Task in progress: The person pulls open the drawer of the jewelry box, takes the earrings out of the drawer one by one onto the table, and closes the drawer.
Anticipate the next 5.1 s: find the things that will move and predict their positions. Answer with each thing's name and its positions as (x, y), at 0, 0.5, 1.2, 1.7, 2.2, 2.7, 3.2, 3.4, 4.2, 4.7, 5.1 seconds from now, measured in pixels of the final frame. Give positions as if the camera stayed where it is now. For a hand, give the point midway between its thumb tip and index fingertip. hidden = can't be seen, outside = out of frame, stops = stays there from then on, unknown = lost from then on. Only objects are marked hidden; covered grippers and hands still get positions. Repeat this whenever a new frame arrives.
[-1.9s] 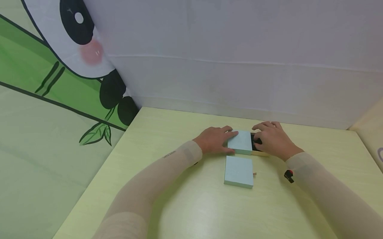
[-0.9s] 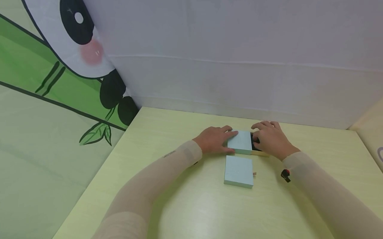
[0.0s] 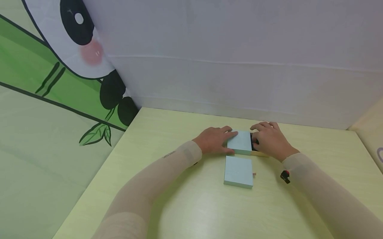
small stud earring: (254, 142) (254, 142) (255, 141) (256, 138) (257, 135) (259, 134) (262, 134) (264, 133) (269, 134) (273, 135) (274, 136)
right hand: (249, 144) (249, 142) (251, 140) (251, 138) (252, 137) (254, 135) (258, 135) (259, 135) (264, 135) (268, 137) (269, 137)

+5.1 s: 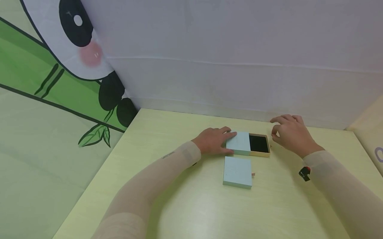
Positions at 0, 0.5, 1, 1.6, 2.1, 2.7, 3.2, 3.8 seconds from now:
small stud earring: (272, 135) (274, 136) (276, 135) (277, 137) (280, 139) (282, 140) (283, 142) (284, 143)
right hand: (267, 136) (269, 137) (271, 137) (272, 139) (275, 140) (276, 142) (277, 143) (279, 144)

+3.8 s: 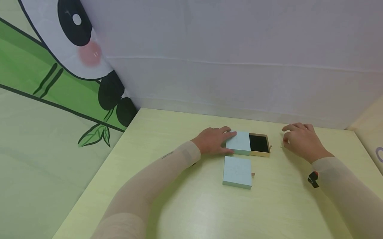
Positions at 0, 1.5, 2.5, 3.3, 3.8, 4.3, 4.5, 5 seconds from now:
right hand: (279, 144) (279, 145) (267, 148) (266, 149) (265, 148) (264, 148) (263, 147) (259, 147)

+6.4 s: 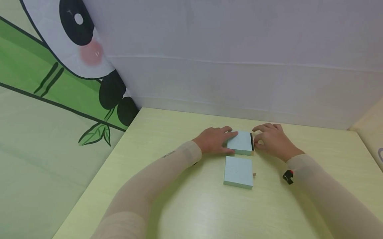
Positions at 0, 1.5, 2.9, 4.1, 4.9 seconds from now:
tan jewelry box drawer with black lining: (253, 174) (253, 174) (252, 176) (258, 177) (263, 178)
left hand: (230, 142) (226, 142) (226, 174) stops
right hand: (249, 145) (252, 151) (247, 178) (262, 180) (271, 181)

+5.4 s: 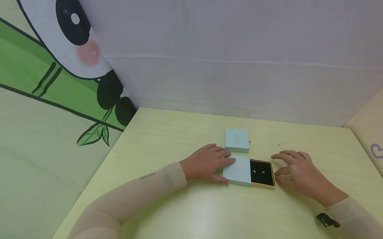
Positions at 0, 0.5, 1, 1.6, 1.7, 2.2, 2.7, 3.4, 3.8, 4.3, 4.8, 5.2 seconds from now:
right hand: (270, 177) (272, 171) (262, 169) (256, 173) (256, 174) (256, 175) (257, 175) (258, 174) (258, 173) (259, 172) (260, 171) (263, 170)

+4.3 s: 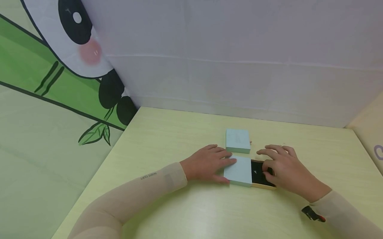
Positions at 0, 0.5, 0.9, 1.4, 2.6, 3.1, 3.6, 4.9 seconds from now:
small silver stud earring: (263, 172) (265, 170) (267, 169) (270, 168) (280, 166) (284, 166) (288, 168) (290, 173)
right hand: (260, 174) (261, 172) (264, 171) (267, 170) (276, 168) (279, 169) (283, 170) (286, 174)

